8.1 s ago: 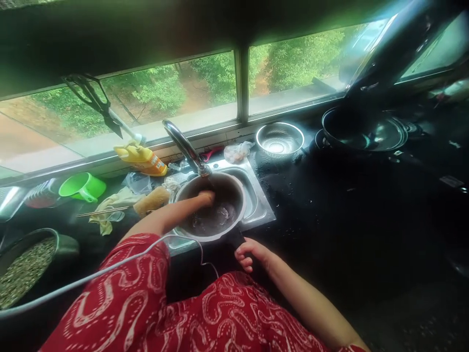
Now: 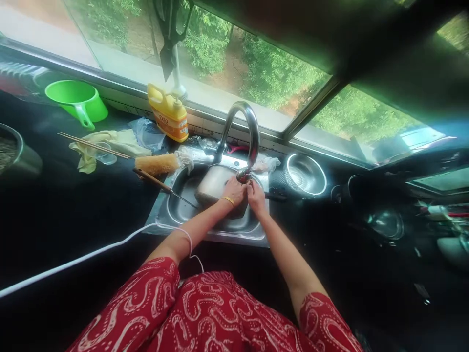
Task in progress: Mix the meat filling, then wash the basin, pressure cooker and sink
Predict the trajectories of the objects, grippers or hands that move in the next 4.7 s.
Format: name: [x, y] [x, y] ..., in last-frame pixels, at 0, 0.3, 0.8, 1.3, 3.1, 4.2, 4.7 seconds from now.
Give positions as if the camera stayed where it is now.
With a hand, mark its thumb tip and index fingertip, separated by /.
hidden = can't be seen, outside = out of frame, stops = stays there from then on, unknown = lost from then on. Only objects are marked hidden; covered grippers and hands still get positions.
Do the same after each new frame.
left hand: [247, 188]/[251, 182] [238, 188]/[242, 182] [232, 186]/[236, 177] [197, 176]/[199, 172] [201, 180]/[205, 178] [219, 174]/[223, 169] [217, 175]/[217, 166]
right hand: [250, 185]/[249, 179] [239, 175]/[238, 173] [245, 177]/[241, 181] [243, 177]/[241, 182] [240, 174]/[239, 177] [243, 174]/[244, 182] [243, 175]/[243, 181]

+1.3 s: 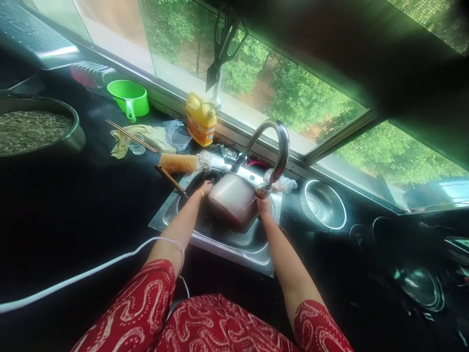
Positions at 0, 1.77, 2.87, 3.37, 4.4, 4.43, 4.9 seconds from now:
left hand: [213, 182]/[215, 178] [215, 186]/[219, 186] [235, 185]/[240, 180] [232, 184]/[234, 176] [218, 177]/[221, 176] [219, 177]/[222, 175] [230, 183]/[231, 183]

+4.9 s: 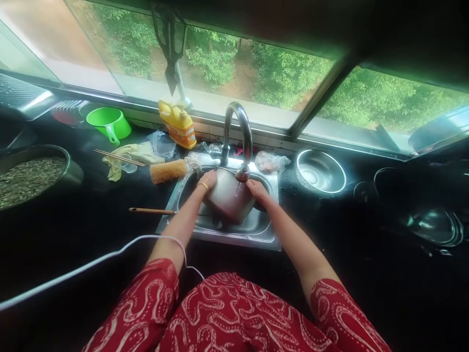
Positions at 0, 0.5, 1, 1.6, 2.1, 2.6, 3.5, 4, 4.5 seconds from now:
metal pressure cooker pot with black handle: [229, 196] [221, 194] [230, 195] [233, 201] [230, 201] [234, 205] [230, 194] [225, 190] [226, 190]
left hand: [219, 176]/[221, 175] [242, 203]/[248, 194] [249, 204]/[255, 193] [238, 189]/[240, 180] [222, 175]/[226, 171] [221, 179]/[224, 180] [214, 176]/[216, 171] [247, 192]/[249, 181] [245, 190]/[247, 179]

